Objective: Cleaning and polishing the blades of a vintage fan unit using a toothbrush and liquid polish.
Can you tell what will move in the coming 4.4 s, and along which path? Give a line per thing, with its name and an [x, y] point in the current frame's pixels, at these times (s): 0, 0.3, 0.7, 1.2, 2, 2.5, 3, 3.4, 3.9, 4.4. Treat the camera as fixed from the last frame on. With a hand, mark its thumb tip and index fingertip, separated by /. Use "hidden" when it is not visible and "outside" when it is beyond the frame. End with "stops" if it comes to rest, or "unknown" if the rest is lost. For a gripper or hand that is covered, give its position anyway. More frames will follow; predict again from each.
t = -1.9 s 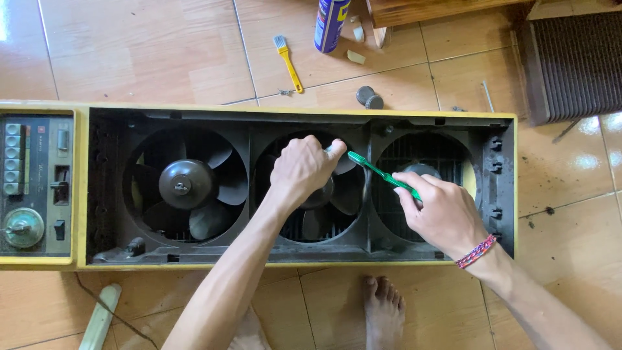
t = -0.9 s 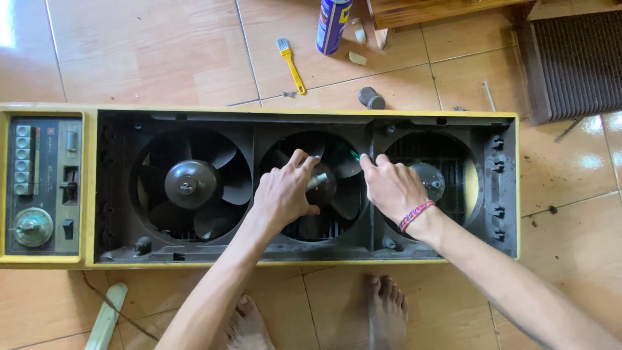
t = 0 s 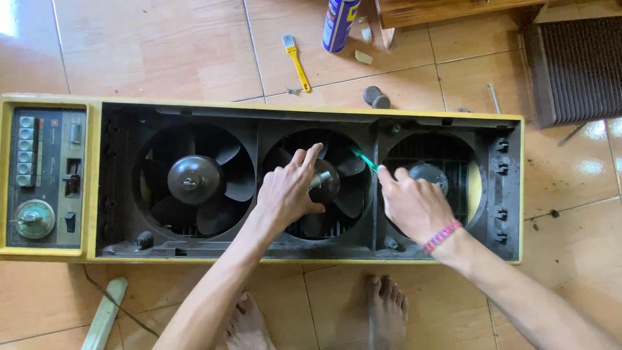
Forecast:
green toothbrush: [374, 167] [366, 191] [368, 165] [366, 185] [369, 175] [358, 172] [341, 176] [389, 176] [364, 171] [382, 185]
small clear spray bottle: [316, 181] [316, 182] [315, 182] [316, 181] [315, 184] [298, 183] [286, 183] [299, 180] [314, 188] [317, 189]
left hand: [316, 211]/[314, 146] [318, 211]/[314, 147] [318, 211]/[313, 146] [321, 208]/[312, 145] [328, 207]/[303, 146] [319, 211]/[291, 142] [293, 191]/[274, 145] [310, 189]/[304, 152] [307, 208]/[315, 158] [316, 207]/[311, 159]
right hand: [393, 186]/[383, 172] [386, 207]/[374, 196] [384, 179]/[376, 169] [380, 195]/[376, 192] [386, 184]/[381, 180] [372, 183]/[363, 175] [358, 183]/[348, 177] [404, 187]/[397, 182] [374, 179]/[368, 173] [399, 193]/[394, 190]

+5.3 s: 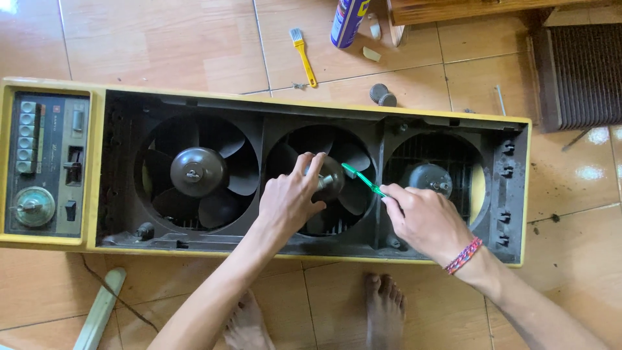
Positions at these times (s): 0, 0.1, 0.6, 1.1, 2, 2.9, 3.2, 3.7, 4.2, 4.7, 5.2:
green toothbrush: [375, 189] [372, 188] [358, 174] [374, 172] [390, 166] [348, 151] [353, 150] [371, 180] [367, 179] [378, 162] [382, 168]
small clear spray bottle: [321, 184] [321, 184] [319, 183] [319, 174] [322, 143] [315, 178] [313, 181] [315, 180] [314, 180] [312, 180] [308, 171]
left hand: [317, 206]/[317, 155] [318, 206]/[318, 155] [327, 203]/[309, 159] [340, 198]/[315, 151] [333, 136]/[314, 161] [310, 205]/[310, 160] [312, 205]/[316, 157] [311, 204]/[317, 157] [311, 205]/[314, 158] [317, 205]/[308, 160] [324, 203]/[306, 153]
right hand: [389, 196]/[384, 194] [385, 194]/[378, 193] [372, 184]/[365, 176] [387, 183]/[380, 175] [402, 179]/[398, 170] [361, 161]/[355, 156] [366, 160]/[360, 153] [387, 194]/[378, 184] [382, 188]/[374, 185] [392, 173]/[384, 165] [405, 174]/[390, 170]

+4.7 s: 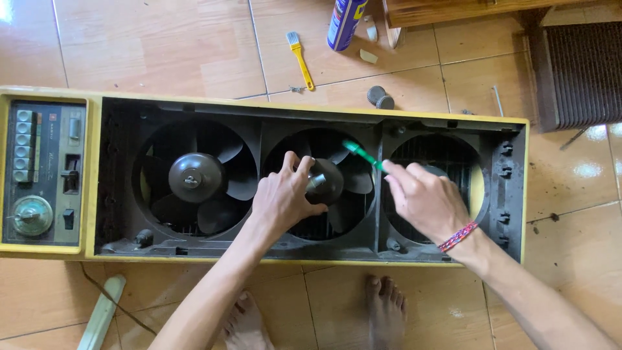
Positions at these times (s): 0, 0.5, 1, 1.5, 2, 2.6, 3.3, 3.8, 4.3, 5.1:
green toothbrush: [377, 164] [381, 170] [379, 176] [378, 185] [385, 175] [380, 182] [356, 185] [334, 203] [350, 200] [338, 197]
small clear spray bottle: [312, 184] [307, 174] [298, 166] [327, 166] [310, 163] [305, 171] [255, 149] [248, 155] [266, 165] [270, 167]
left hand: [317, 208]/[307, 164] [324, 206]/[305, 157] [323, 174]/[319, 170] [333, 164]/[331, 160] [319, 172]/[318, 138] [313, 202]/[320, 144] [273, 150]/[265, 131] [267, 156]/[259, 138] [280, 169]/[276, 144] [283, 175]/[279, 148]
right hand: [391, 175]/[383, 167] [404, 176]/[390, 173] [401, 181]/[387, 176] [396, 187]/[381, 186] [404, 183]/[392, 176] [395, 195]/[386, 182] [370, 191]/[357, 185] [353, 210]/[344, 206] [366, 212]/[355, 207] [351, 211]/[346, 204]

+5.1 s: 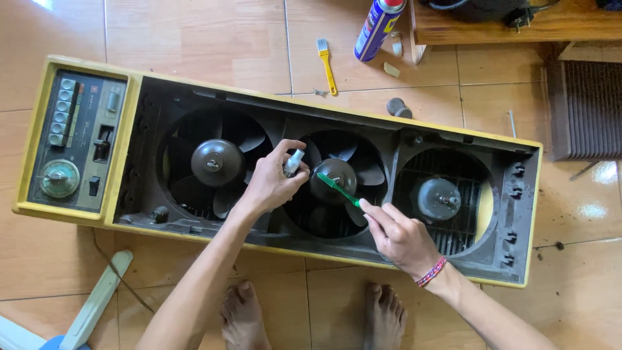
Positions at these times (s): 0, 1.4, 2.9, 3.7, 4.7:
green toothbrush: [354, 200] [366, 212] [405, 195] [417, 187] [415, 187]
small clear spray bottle: [292, 164] [277, 171] [299, 178] [328, 188] [352, 153]
left hand: [303, 173]/[302, 147] [294, 173]/[298, 154] [315, 192]/[315, 157] [360, 146]/[346, 194] [367, 141]/[340, 162]
right hand: [365, 215]/[361, 208] [385, 222]/[375, 214] [420, 205]/[411, 197] [430, 200]/[423, 192] [427, 200]/[421, 189]

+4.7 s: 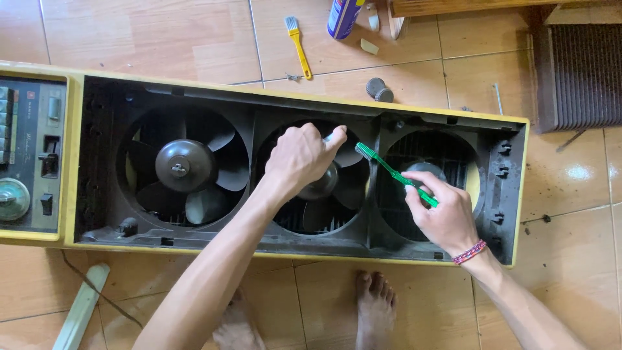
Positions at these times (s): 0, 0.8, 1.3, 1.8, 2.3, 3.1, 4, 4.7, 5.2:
green toothbrush: [396, 175] [354, 171] [372, 183] [364, 176] [342, 160] [344, 154] [366, 172] [343, 164] [365, 161]
small clear spray bottle: [327, 143] [306, 177] [310, 180] stops
left hand: [342, 129]/[315, 152] [310, 209]/[311, 140] [312, 209]/[316, 145] [311, 208]/[312, 145] [311, 208]/[313, 150] [307, 209]/[312, 153] [307, 209]/[313, 153] [310, 206]/[308, 154] [314, 206]/[307, 154]
right hand: [409, 188]/[403, 177] [367, 179]/[356, 171] [387, 191]/[376, 182] [383, 188]/[370, 178] [356, 168]/[347, 165] [360, 163]/[351, 158] [388, 189]/[375, 175] [359, 176]/[350, 169] [383, 180]/[368, 163]

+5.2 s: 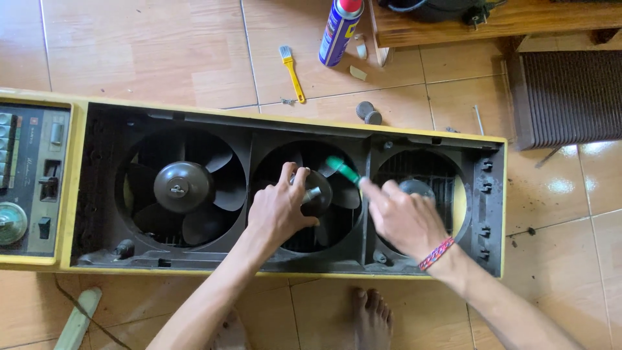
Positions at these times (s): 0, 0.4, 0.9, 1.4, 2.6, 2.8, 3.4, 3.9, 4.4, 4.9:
green toothbrush: [358, 180] [355, 168] [333, 180] [363, 189] [377, 188] [363, 195] [344, 185] [369, 185] [378, 193] [371, 196]
left hand: [310, 224]/[302, 174] [307, 226]/[306, 174] [307, 228]/[305, 176] [311, 227]/[304, 176] [324, 218]/[294, 182] [324, 218]/[293, 182] [324, 219]/[295, 183] [324, 220]/[297, 182] [324, 221]/[296, 181] [330, 220]/[293, 184]
right hand: [375, 198]/[361, 182] [374, 183]/[360, 169] [345, 189]/[341, 185] [382, 198]/[372, 189] [398, 209]/[385, 192] [384, 216]/[370, 200] [365, 201]/[350, 186] [388, 211]/[373, 189] [398, 214]/[386, 196] [391, 216]/[380, 200]

